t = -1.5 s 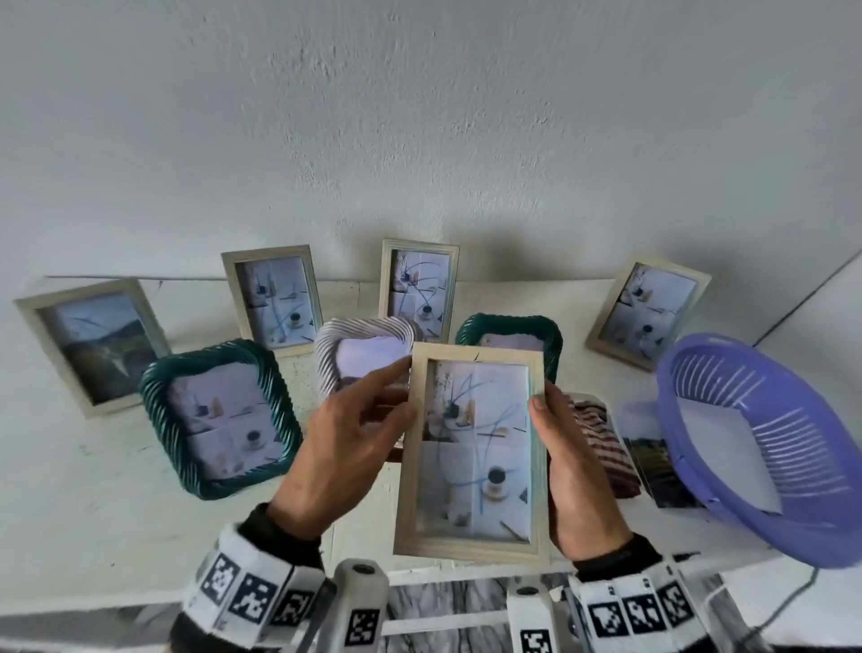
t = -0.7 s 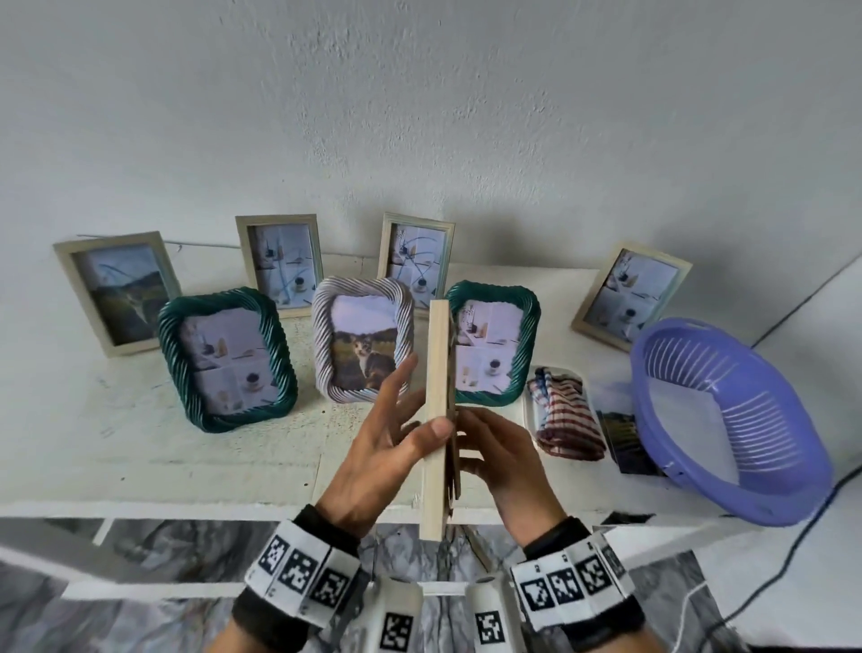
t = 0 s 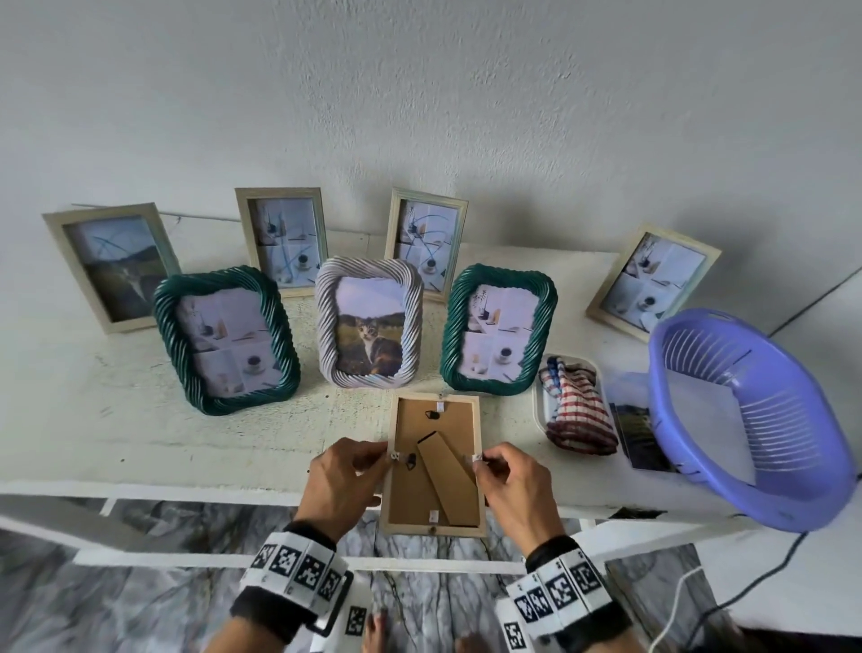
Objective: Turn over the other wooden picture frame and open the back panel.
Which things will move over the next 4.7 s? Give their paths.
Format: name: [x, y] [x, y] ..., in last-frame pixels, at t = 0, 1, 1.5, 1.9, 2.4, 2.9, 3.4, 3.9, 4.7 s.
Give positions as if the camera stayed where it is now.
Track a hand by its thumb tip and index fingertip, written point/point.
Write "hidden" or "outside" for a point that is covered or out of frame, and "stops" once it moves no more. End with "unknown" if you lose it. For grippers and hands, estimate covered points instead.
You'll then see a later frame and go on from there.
left hand: [387, 455]/[387, 443] [395, 456]/[396, 429] [402, 453]/[389, 422] [403, 440]/[386, 435] [398, 445]/[384, 453] [391, 446]/[385, 450] [391, 446]/[385, 450] [390, 444]/[383, 447] [394, 444]/[384, 443]
right hand: [474, 461]/[480, 464] [470, 464]/[472, 445] [472, 461]/[478, 424] [468, 461]/[474, 426] [466, 425]/[475, 411] [434, 409]/[451, 404] [476, 442]/[466, 430] [444, 465]/[451, 467] [416, 539]/[429, 538]

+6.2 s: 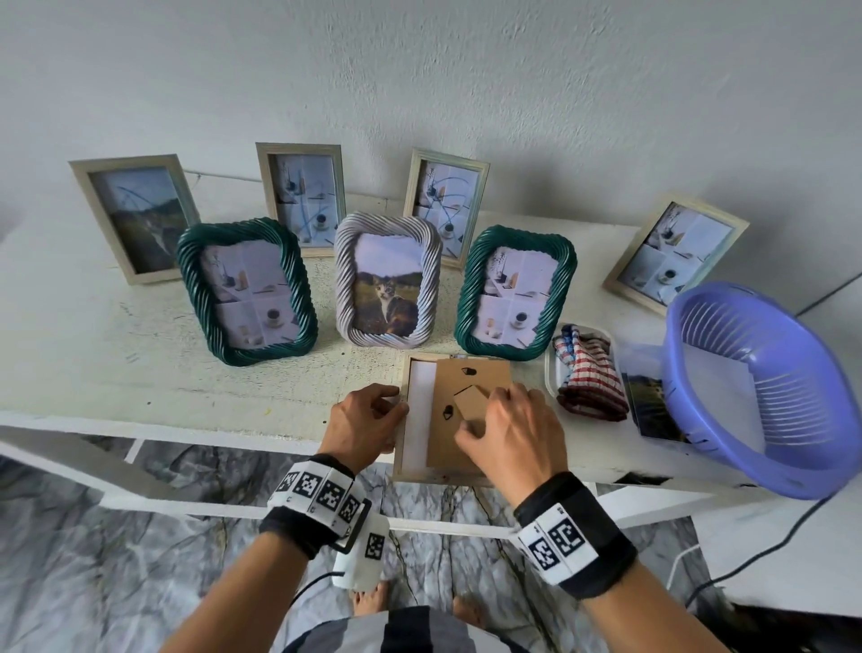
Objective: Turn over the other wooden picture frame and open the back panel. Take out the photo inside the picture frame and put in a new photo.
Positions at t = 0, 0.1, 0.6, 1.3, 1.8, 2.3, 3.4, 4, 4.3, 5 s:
brown back panel with stand: [469, 415] [461, 410] [333, 418] stops
still-life collage photo: [420, 415] [415, 412] [445, 410] [434, 416] [439, 416] [439, 415] [455, 387] [512, 401] [529, 387] [651, 381]
purple plastic basket: [764, 389] [764, 389] [764, 389] [764, 389] [764, 389] [764, 389] [764, 389] [764, 389] [764, 389] [794, 391]
left hand: [405, 400]/[399, 393] [397, 391]/[395, 389] [301, 415]/[304, 404] [380, 417]/[384, 403] [399, 416]/[400, 399] [398, 419]/[400, 402] [400, 408]/[398, 395] [478, 394]/[467, 369] [512, 373]/[523, 399] [630, 373]/[618, 379]
right hand: [465, 419]/[490, 415] [459, 412]/[484, 410] [334, 427]/[370, 424] [409, 441]/[436, 381] [405, 462]/[449, 374] [406, 458]/[453, 376] [427, 431]/[461, 349] [537, 406]/[539, 389] [551, 397]/[522, 391] [737, 402]/[734, 370]

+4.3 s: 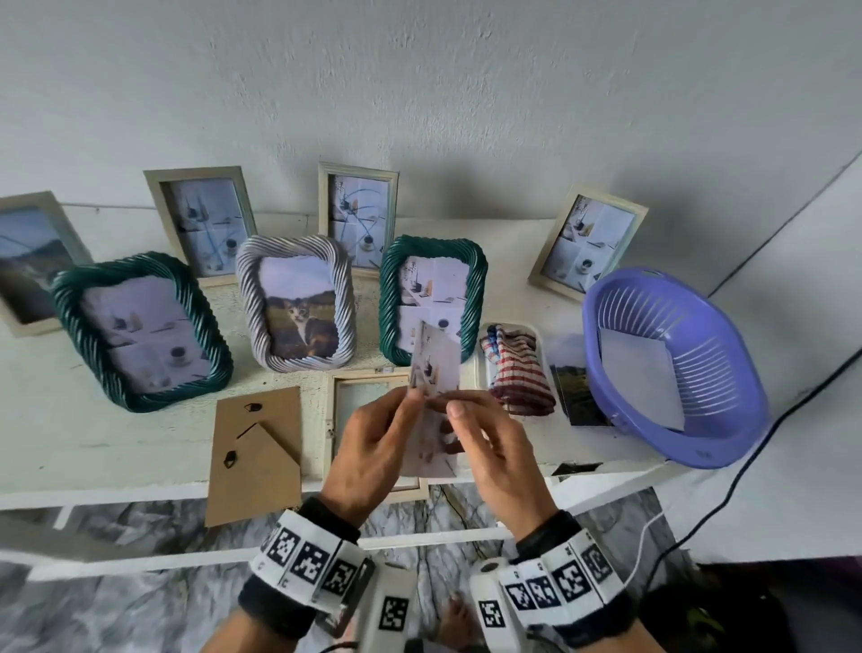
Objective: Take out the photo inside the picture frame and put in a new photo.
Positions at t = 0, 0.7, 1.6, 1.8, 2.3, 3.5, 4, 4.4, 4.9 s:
still-life collage photo: [432, 400] [561, 373] [598, 405] [584, 392] stops
cat photo with white back: [640, 378] [640, 378] [640, 378] [640, 378] [644, 382] [616, 323] [412, 379] [379, 414] [374, 428]
left hand: [418, 387]/[436, 411] [548, 367]/[539, 374] [597, 350]/[587, 358] [597, 358]/[582, 356] [600, 358]/[586, 355] [530, 333]/[528, 324] [370, 386]/[371, 384] [344, 416]/[341, 416] [343, 427]/[334, 421]
right hand: [456, 406]/[433, 403] [644, 384]/[640, 353] [660, 356]/[655, 344] [652, 327]/[654, 313] [633, 393]/[629, 352] [598, 249]/[565, 250] [444, 372]/[444, 347] [412, 407]/[418, 397] [405, 418]/[414, 406]

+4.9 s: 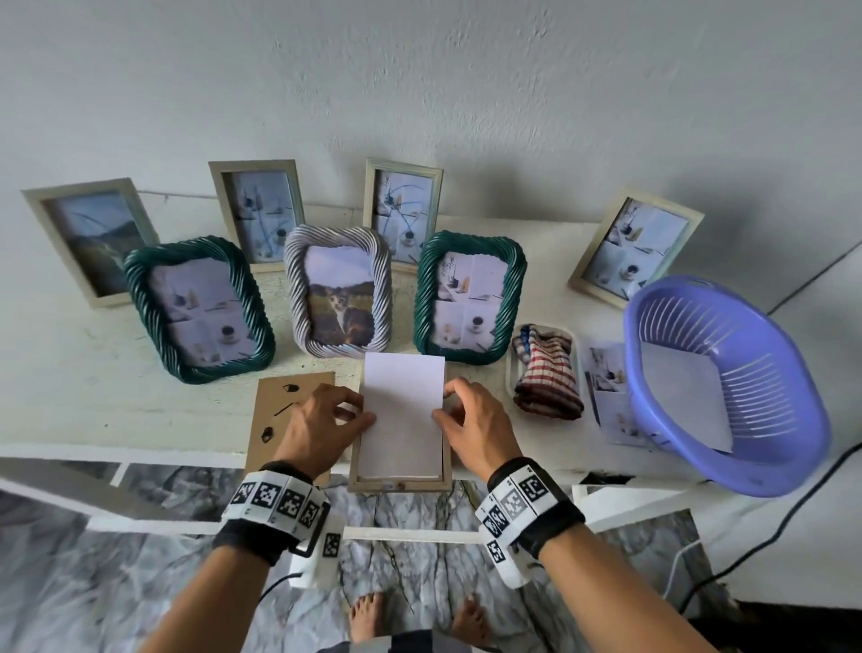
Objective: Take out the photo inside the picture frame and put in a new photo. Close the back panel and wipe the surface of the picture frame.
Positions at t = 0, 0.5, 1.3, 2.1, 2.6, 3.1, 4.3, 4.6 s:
brown back panel with stand: [290, 431] [290, 431] [293, 431] [291, 424] [406, 421] [418, 421] [407, 426] [407, 426]
cat photo with white back: [401, 415] [401, 424] [361, 425] [361, 425] [361, 425] [361, 425] hidden hidden
left hand: [372, 414]/[364, 407] [373, 427]/[367, 397] [332, 405]/[329, 386] [261, 414]/[263, 410] [369, 409]/[375, 406] [365, 434]/[367, 405] [382, 442]/[373, 400] [382, 442]/[375, 400]
right hand: [433, 411]/[443, 400] [439, 415]/[437, 377] [426, 416]/[426, 386] [308, 410]/[314, 385] [446, 423]/[430, 402] [457, 422]/[441, 406] [457, 429]/[447, 408] [453, 430]/[442, 417]

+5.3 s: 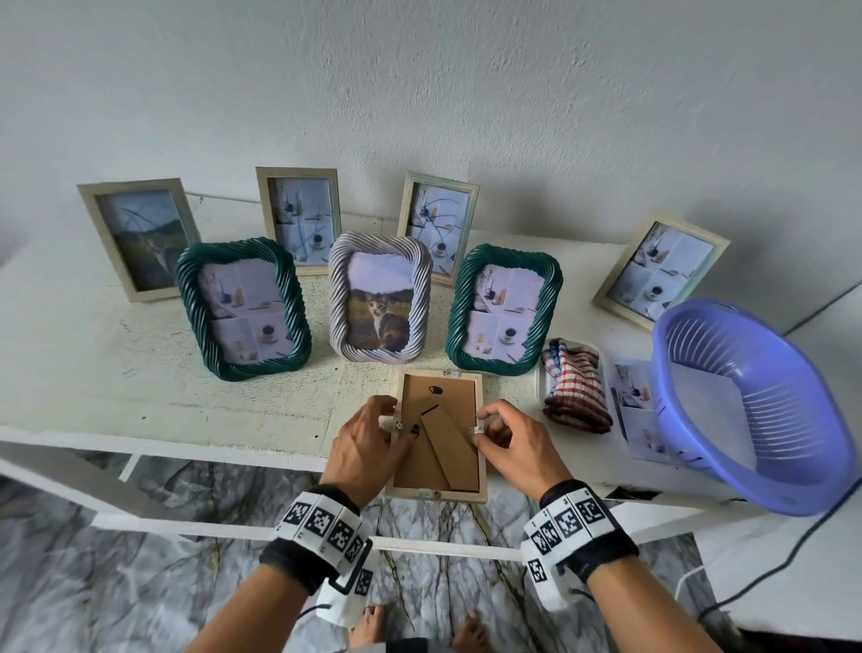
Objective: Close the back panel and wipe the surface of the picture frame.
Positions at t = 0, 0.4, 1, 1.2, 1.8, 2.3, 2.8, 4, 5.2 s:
light wooden picture frame: [438, 434] [438, 434] [438, 432] [437, 433] [438, 433] [437, 431] [436, 433] [436, 432] [503, 421]
left hand: [410, 433]/[396, 407] [407, 427]/[409, 424] [408, 422]/[407, 420] [407, 424]/[409, 421] [411, 424]/[409, 423] [409, 427]/[408, 422] [411, 427]/[407, 421] [411, 427]/[407, 422] [439, 401]/[439, 378]
right hand: [474, 436]/[478, 426] [474, 437]/[473, 424] [458, 386]/[459, 365] [458, 382]/[459, 367] [462, 390]/[449, 387] [455, 412]/[455, 379] [419, 490]/[457, 400] [429, 473]/[450, 406] [529, 414]/[537, 378]

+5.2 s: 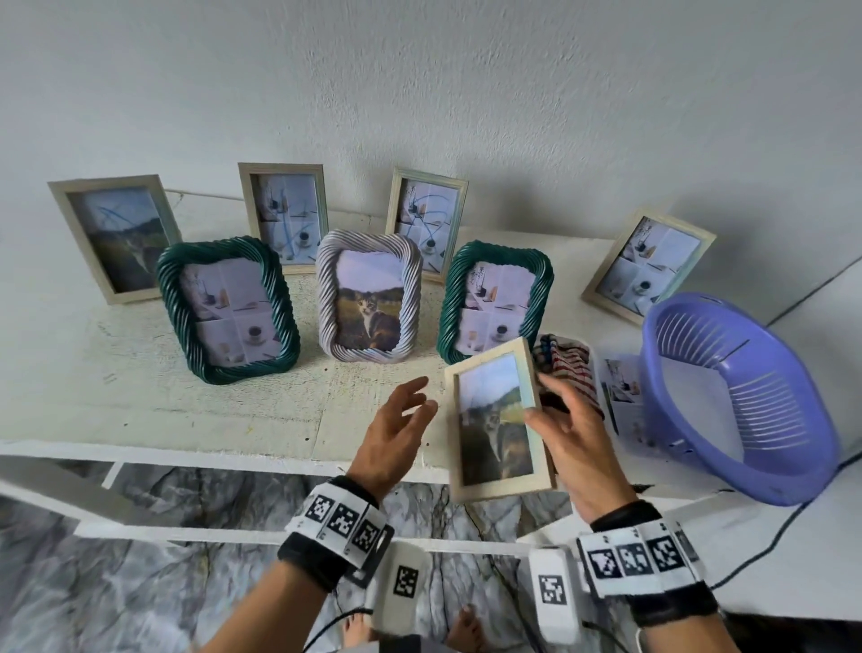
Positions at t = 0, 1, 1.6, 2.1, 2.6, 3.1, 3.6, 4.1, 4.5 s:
light wooden picture frame: [497, 420] [420, 434] [427, 429] [427, 430] [429, 416] [430, 415] [415, 407] [415, 405] [420, 416]
cat photo with white back: [494, 420] [420, 434] [427, 429] [419, 437] [421, 423] [430, 408] [415, 407] [415, 405] [420, 416]
red, white and blue checked cloth: [568, 373] [557, 381] [488, 389] [431, 400] [430, 377] [405, 414] [425, 446] [442, 428] [452, 439]
left hand: [432, 401]/[431, 377] [383, 401]/[378, 363] [384, 396]/[376, 357] [385, 394]/[381, 353] [384, 384]/[382, 343] [389, 376]/[389, 336] [370, 372]/[366, 331] [368, 378]/[365, 336] [373, 377]/[371, 341]
right hand: [523, 412]/[530, 376] [549, 359]/[570, 350] [484, 392]/[492, 363] [450, 424]/[440, 403] [450, 405]/[436, 373] [435, 445]/[416, 428] [451, 477]/[440, 444] [471, 450]/[455, 422] [478, 449]/[454, 439]

